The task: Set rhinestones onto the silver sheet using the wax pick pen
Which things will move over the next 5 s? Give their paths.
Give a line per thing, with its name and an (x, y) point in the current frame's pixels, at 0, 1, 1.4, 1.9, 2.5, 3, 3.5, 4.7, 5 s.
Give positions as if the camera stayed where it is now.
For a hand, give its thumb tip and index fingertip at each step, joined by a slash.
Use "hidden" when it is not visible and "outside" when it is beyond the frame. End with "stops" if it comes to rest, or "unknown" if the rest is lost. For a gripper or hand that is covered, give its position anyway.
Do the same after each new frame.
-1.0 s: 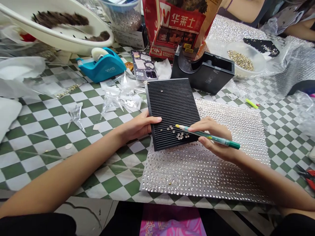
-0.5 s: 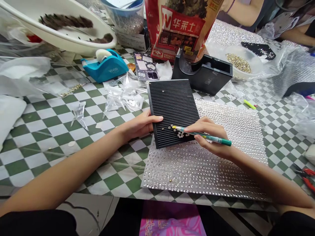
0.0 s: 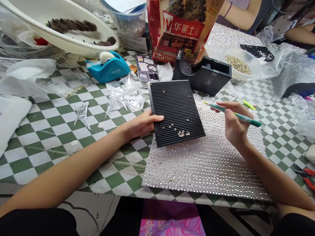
green wax pick pen: (232, 113) (216, 128) (216, 129) (216, 128) (227, 120) (220, 114) (229, 109) (204, 134) (202, 134)
right hand: (222, 110)/(216, 106) (206, 126)/(198, 123) (205, 127)/(197, 125) (207, 127)/(199, 125) (217, 117)/(211, 113) (212, 111)/(206, 111) (218, 105)/(212, 102) (194, 131)/(186, 131) (191, 133)/(183, 131)

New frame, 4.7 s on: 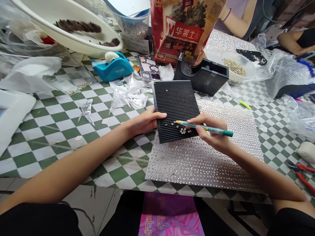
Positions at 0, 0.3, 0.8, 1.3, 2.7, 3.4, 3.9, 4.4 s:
green wax pick pen: (204, 128) (202, 129) (219, 119) (220, 112) (197, 126) (219, 111) (219, 111) (195, 126)
right hand: (195, 126)/(188, 125) (192, 128)/(185, 126) (208, 116)/(202, 113) (212, 110)/(208, 109) (189, 125)/(182, 123) (212, 109)/(208, 106) (213, 109)/(208, 105) (187, 126)/(178, 124)

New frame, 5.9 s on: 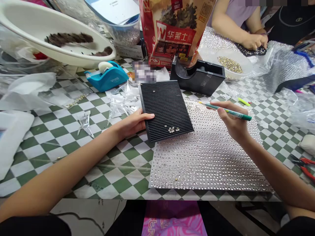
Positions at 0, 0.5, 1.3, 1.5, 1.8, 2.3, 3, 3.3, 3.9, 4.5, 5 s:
green wax pick pen: (225, 111) (213, 115) (205, 139) (203, 140) (202, 139) (204, 142) (211, 119) (211, 119) (200, 141) (212, 119) (202, 116)
left hand: (158, 116)/(162, 109) (157, 116)/(163, 109) (156, 117)/(161, 111) (155, 117)/(161, 111) (155, 118)/(162, 111) (156, 118)/(162, 111) (155, 118)/(162, 111) (155, 118)/(161, 111) (156, 118)/(162, 111) (154, 117)/(160, 109) (150, 114)/(155, 108)
right hand: (214, 109)/(209, 105) (207, 114)/(202, 111) (196, 138)/(187, 135) (195, 139)/(184, 136) (193, 137)/(184, 134) (196, 141)/(185, 137) (204, 116)/(198, 113) (205, 117)/(199, 114) (192, 140)/(181, 136) (204, 116)/(198, 112) (195, 116)/(190, 110)

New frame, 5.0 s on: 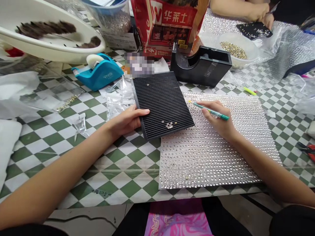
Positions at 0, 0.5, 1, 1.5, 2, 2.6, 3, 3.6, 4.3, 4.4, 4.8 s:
green wax pick pen: (209, 110) (211, 110) (212, 127) (201, 131) (202, 131) (203, 130) (201, 132) (200, 133) (201, 132) stops
right hand: (202, 110)/(196, 104) (203, 110)/(197, 104) (201, 124)/(192, 121) (192, 130)/(183, 128) stops

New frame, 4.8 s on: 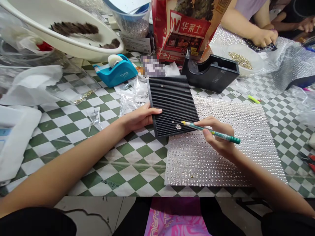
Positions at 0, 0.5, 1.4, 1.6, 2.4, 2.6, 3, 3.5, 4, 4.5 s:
green wax pick pen: (211, 132) (230, 118) (214, 112) (219, 115) (205, 131) (222, 120) (214, 111) stops
right hand: (201, 129)/(194, 127) (220, 113)/(214, 109) (208, 109)/(201, 108) (209, 113)/(204, 106) (196, 130)/(189, 123) (212, 116)/(205, 109) (208, 109)/(203, 104) (207, 109)/(202, 102) (208, 105)/(201, 103) (209, 106)/(201, 106)

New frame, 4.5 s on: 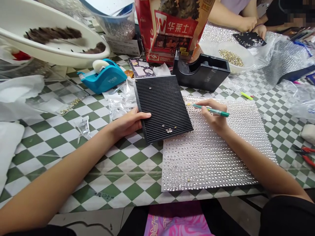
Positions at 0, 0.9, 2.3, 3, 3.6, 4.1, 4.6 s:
green wax pick pen: (208, 109) (206, 109) (208, 111) (206, 109) (207, 106) (211, 102) (209, 102)

